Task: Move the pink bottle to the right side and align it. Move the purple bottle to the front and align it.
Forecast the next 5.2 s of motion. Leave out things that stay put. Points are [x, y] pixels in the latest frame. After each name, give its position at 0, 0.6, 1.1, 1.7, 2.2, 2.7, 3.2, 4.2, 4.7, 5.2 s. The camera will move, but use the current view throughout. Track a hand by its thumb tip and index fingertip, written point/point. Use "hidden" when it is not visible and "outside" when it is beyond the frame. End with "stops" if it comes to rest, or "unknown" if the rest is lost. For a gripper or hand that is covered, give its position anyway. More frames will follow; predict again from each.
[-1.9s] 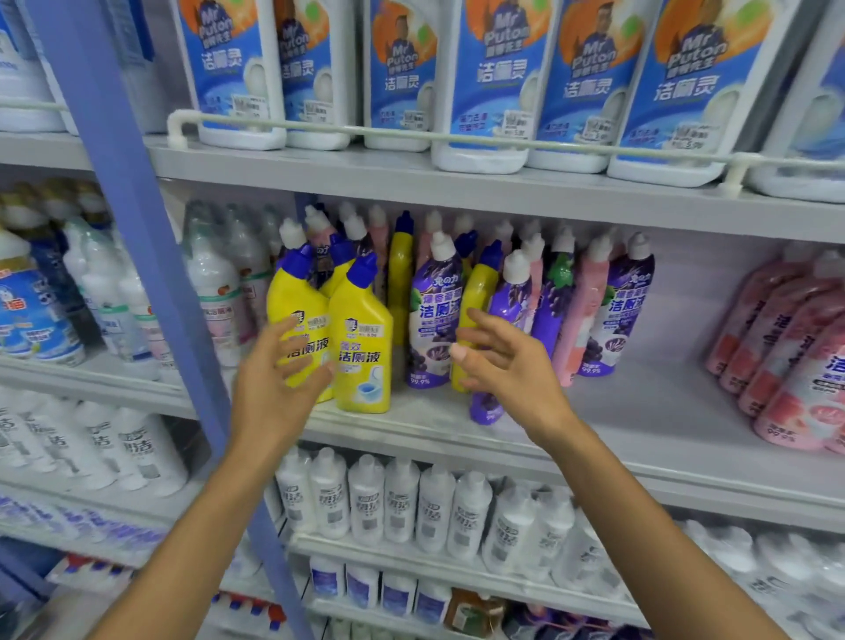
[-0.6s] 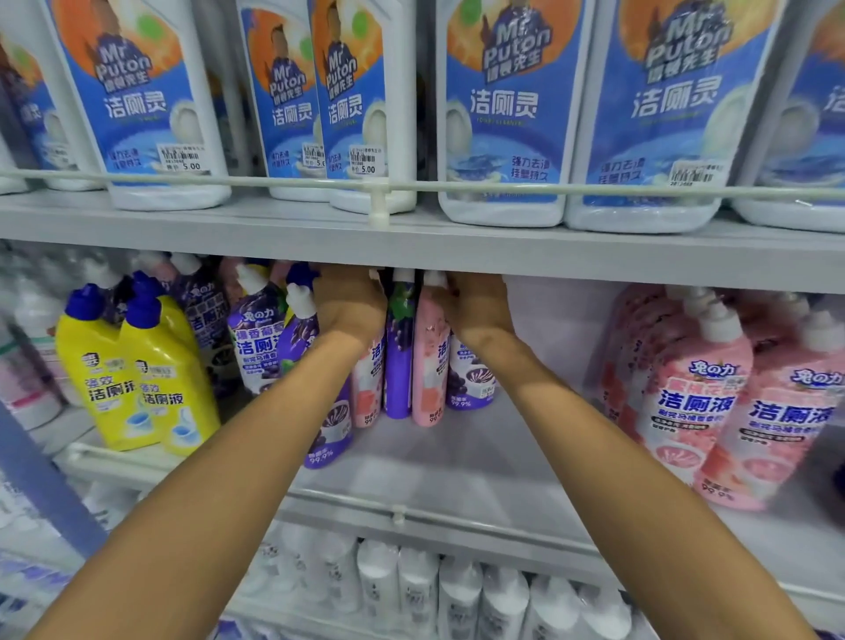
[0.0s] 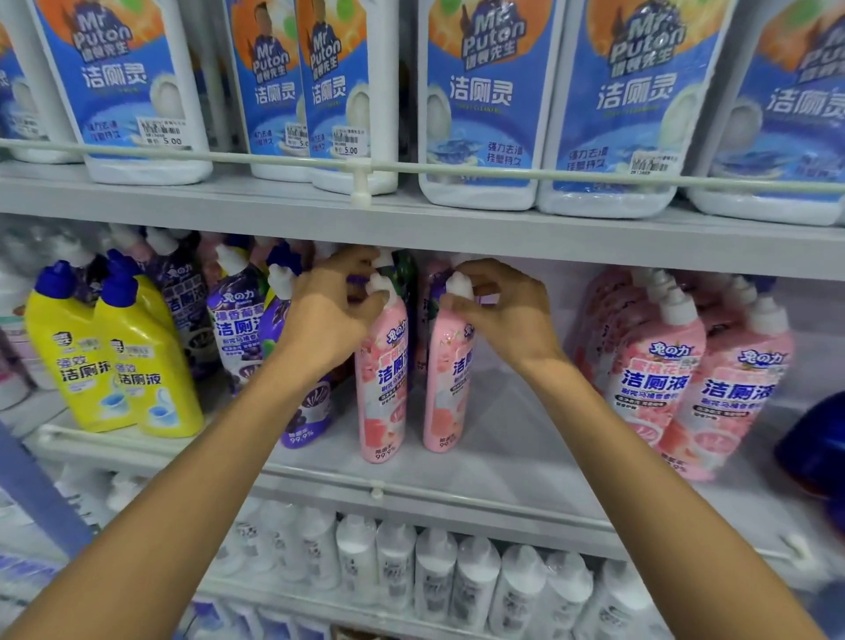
pink toilet cleaner bottle: [382, 373] [433, 378] [557, 396] [639, 411] [684, 416] [684, 412] [677, 401] stops
pink toilet cleaner bottle: [449, 367] [488, 389] [628, 416] [753, 422] [793, 430] [797, 430] [731, 420] stops
purple toilet cleaner bottle: [382, 322] [382, 322] [382, 322] [382, 322] [382, 322] [382, 322] [382, 322] [386, 326] [341, 347] [323, 343]
purple toilet cleaner bottle: [453, 323] [453, 323] [453, 323] [453, 323] [453, 323] [453, 323] [453, 323] [442, 327] [380, 336] [363, 332]
left hand: [385, 295]/[382, 263] [440, 381]/[443, 345] [562, 397]/[555, 373] [633, 442]/[616, 405] [676, 452]/[651, 414] [664, 454]/[636, 419] [495, 440]/[478, 392] [400, 326]/[374, 303] [362, 353]/[333, 323] [341, 348]/[321, 317]
right hand: [443, 301]/[455, 276] [468, 370]/[514, 327] [611, 400]/[685, 353] [714, 448]/[766, 421] [746, 457]/[777, 428] [753, 469]/[776, 435] [602, 468]/[631, 422] [427, 311]/[463, 273] [367, 331]/[392, 280] [361, 329]/[380, 286]

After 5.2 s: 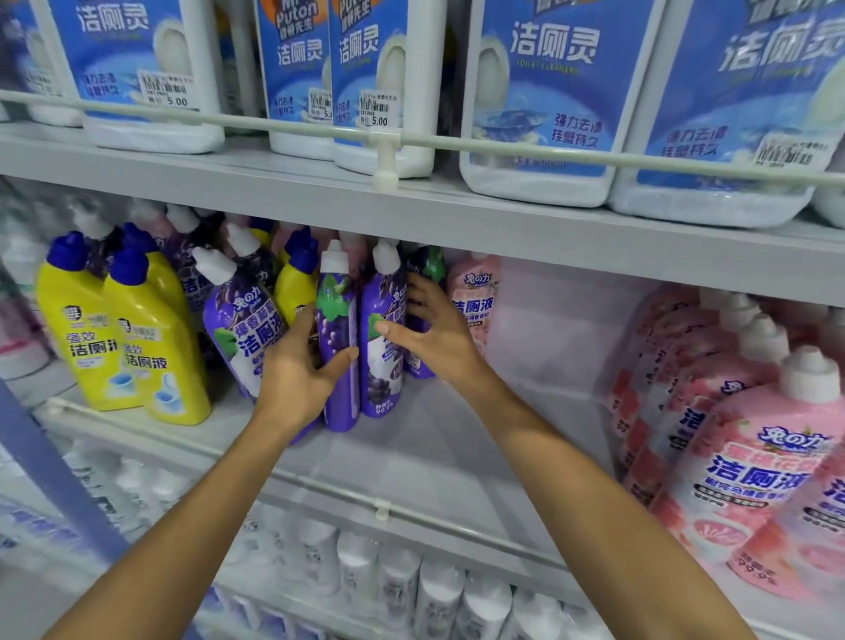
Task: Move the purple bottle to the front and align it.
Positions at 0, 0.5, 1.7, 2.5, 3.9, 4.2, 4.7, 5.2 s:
purple toilet cleaner bottle: [338, 340] [341, 339] [344, 331] [344, 333] [410, 343] [429, 344] [442, 336] [448, 332]
purple toilet cleaner bottle: [383, 333] [386, 330] [386, 330] [386, 330] [460, 349] [478, 350] [494, 344] [508, 342]
pink toilet cleaner bottle: [473, 301] [467, 320] [558, 342] [587, 346] [599, 343] stops
left hand: [356, 349]/[338, 312] [360, 348]/[335, 310] [363, 348]/[344, 311] [361, 349]/[345, 318] [420, 339]/[412, 307] [426, 343]/[429, 281] [470, 337]/[436, 291] [470, 342]/[429, 310]
right hand: [381, 329]/[406, 283] [450, 304]/[484, 289] [535, 324]/[582, 314] [565, 329]/[633, 312] [457, 358]/[472, 314] [462, 358]/[492, 305] [464, 356]/[504, 319] [485, 348]/[530, 323]

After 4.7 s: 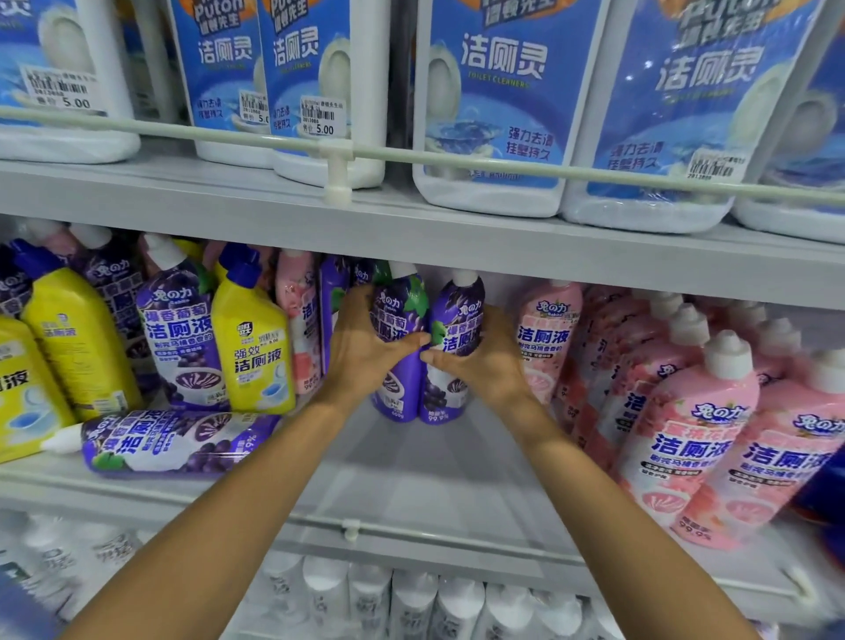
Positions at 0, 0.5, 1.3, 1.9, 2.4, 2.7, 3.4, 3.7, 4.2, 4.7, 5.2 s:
purple toilet cleaner bottle: [399, 343] [409, 338] [432, 332] [408, 330] [409, 328] [407, 331] [374, 363] stops
purple toilet cleaner bottle: [452, 347] [464, 343] [485, 338] [463, 334] [464, 335] [464, 336] [459, 321] stops
purple toilet cleaner bottle: [334, 297] [334, 297] [334, 297] [334, 297] [334, 297] [334, 297] [334, 297] [283, 336] [288, 332] [247, 386] [297, 385]
purple toilet cleaner bottle: [366, 277] [366, 277] [366, 277] [366, 277] [366, 277] [366, 277] [366, 277] [355, 318] [356, 326] [381, 362] [428, 367]
left hand: [427, 342]/[389, 297] [427, 347]/[383, 317] [450, 341]/[410, 316] [427, 339]/[375, 311] [421, 338]/[385, 313] [411, 338]/[389, 316] [332, 274]/[312, 269] [315, 248]/[320, 251] [320, 255]/[318, 257] [337, 292]/[331, 262] [363, 336]/[365, 315]
right hand: [423, 361]/[459, 321] [442, 350]/[483, 322] [465, 346]/[503, 331] [445, 344]/[481, 324] [448, 348]/[482, 327] [452, 349]/[483, 325] [334, 285]/[369, 264] [333, 253]/[357, 237] [345, 267]/[362, 256] [379, 299]/[388, 276] [442, 357]/[443, 324]

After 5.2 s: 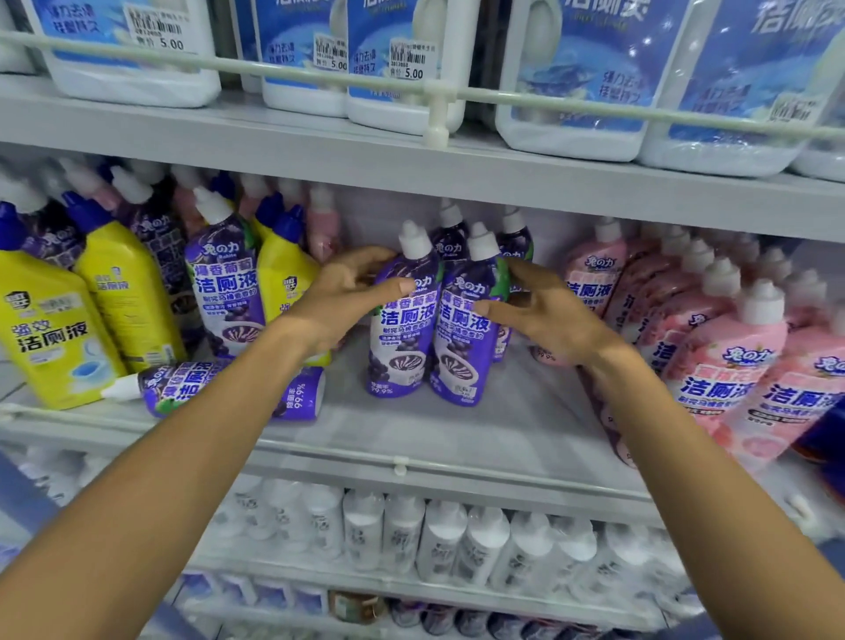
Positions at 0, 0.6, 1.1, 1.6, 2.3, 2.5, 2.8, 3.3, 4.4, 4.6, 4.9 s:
purple toilet cleaner bottle: [403, 314] [438, 302] [443, 297] [442, 295] [432, 289] [427, 286] [426, 284] [430, 284] [434, 285] [432, 285] [402, 273]
purple toilet cleaner bottle: [467, 319] [502, 310] [500, 303] [500, 302] [489, 296] [481, 293] [481, 293] [481, 293] [491, 295] [482, 294] [471, 290]
left hand: [409, 289]/[408, 270] [439, 314]/[424, 297] [442, 312]/[422, 290] [453, 290]/[434, 240] [427, 333]/[413, 284] [424, 326]/[404, 281] [441, 306]/[416, 256] [442, 293]/[437, 268] [424, 323]/[405, 305] [425, 320]/[406, 305] [403, 308]/[380, 289]
right hand: [484, 309]/[483, 279] [501, 322]/[516, 288] [501, 320]/[517, 293] [492, 302]/[521, 255] [470, 322]/[507, 262] [463, 318]/[495, 264] [465, 310]/[498, 257] [462, 309]/[480, 272] [485, 327]/[506, 310] [481, 324]/[502, 310] [477, 316]/[509, 291]

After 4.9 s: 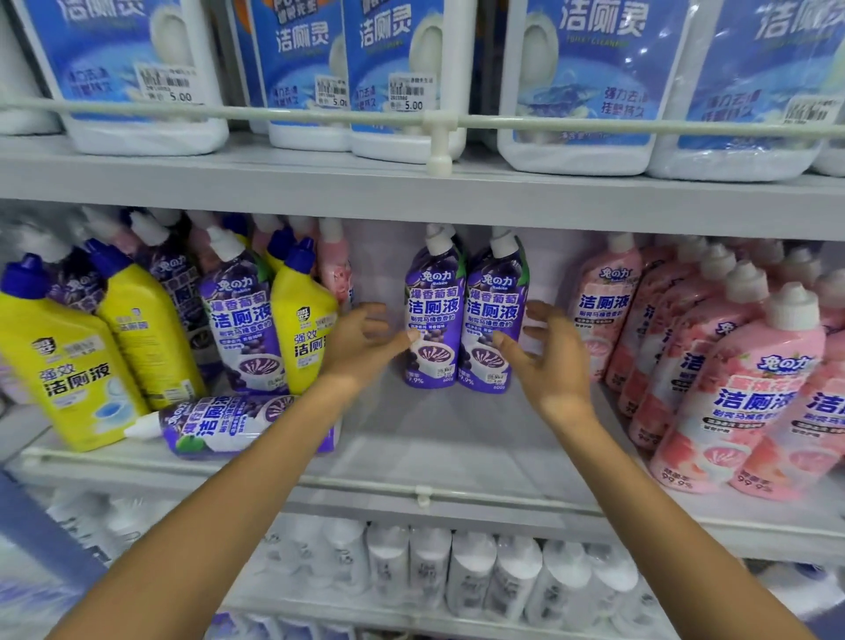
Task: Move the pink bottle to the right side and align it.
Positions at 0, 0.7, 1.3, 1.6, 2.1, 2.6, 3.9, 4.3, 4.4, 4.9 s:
yellow bottle with blue cap: [304, 323] [304, 329] [277, 326] [261, 329] [275, 332] stops
purple toilet cleaner bottle: [243, 317] [243, 315] [200, 318] [192, 324] [195, 323] [193, 325] [217, 355] stops
pink toilet cleaner bottle: [335, 271] [335, 271] [335, 271] [335, 271] [335, 304] [356, 335] [421, 372] [475, 378] [478, 376] [484, 377]
pink toilet cleaner bottle: hidden hidden hidden hidden [303, 253] [303, 253] [303, 253] [314, 285] [322, 288] [357, 303]
left hand: [416, 331]/[393, 313] [255, 306]/[229, 270] [213, 305]/[183, 280] [208, 310]/[178, 292] [213, 305]/[184, 284] [214, 303]/[182, 291] [298, 244]/[285, 243] [331, 232]/[321, 249] unknown
right hand: [492, 336]/[523, 308] [280, 294]/[306, 266] [257, 305]/[278, 282] [259, 287]/[283, 275] [323, 293]/[346, 278] [355, 332]/[371, 310] [421, 362]/[434, 329] [476, 374]/[486, 341] [477, 373]/[488, 340] [485, 376]/[490, 335]

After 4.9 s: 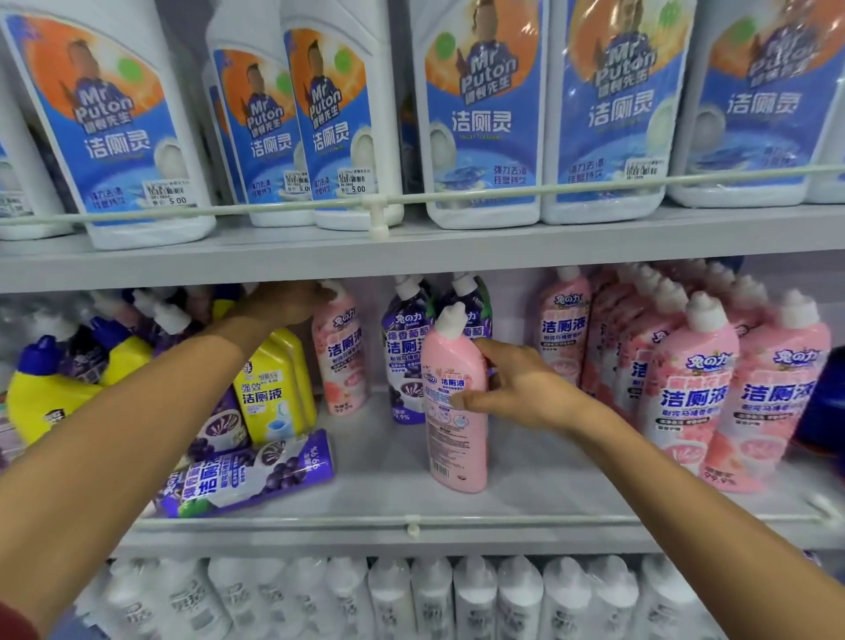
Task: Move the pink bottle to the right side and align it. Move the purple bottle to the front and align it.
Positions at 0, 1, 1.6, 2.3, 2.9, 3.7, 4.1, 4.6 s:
pink toilet cleaner bottle: [454, 402] [488, 402] [574, 377] [577, 354] stops
pink toilet cleaner bottle: [339, 350] [376, 390] [534, 360] [541, 349] stops
left hand: [335, 293]/[335, 292] [383, 410]/[370, 380] [538, 373]/[530, 355] [542, 360]/[535, 345] [542, 353]/[531, 343] [518, 358]/[511, 340] [320, 405]/[321, 392] [223, 493]/[198, 467]
right hand: [454, 401]/[457, 364] [484, 414]/[492, 374] [545, 393]/[592, 366] [557, 377]/[596, 377] [558, 393]/[596, 374] [545, 395]/[581, 376] [386, 422]/[393, 388] [275, 487]/[275, 435]

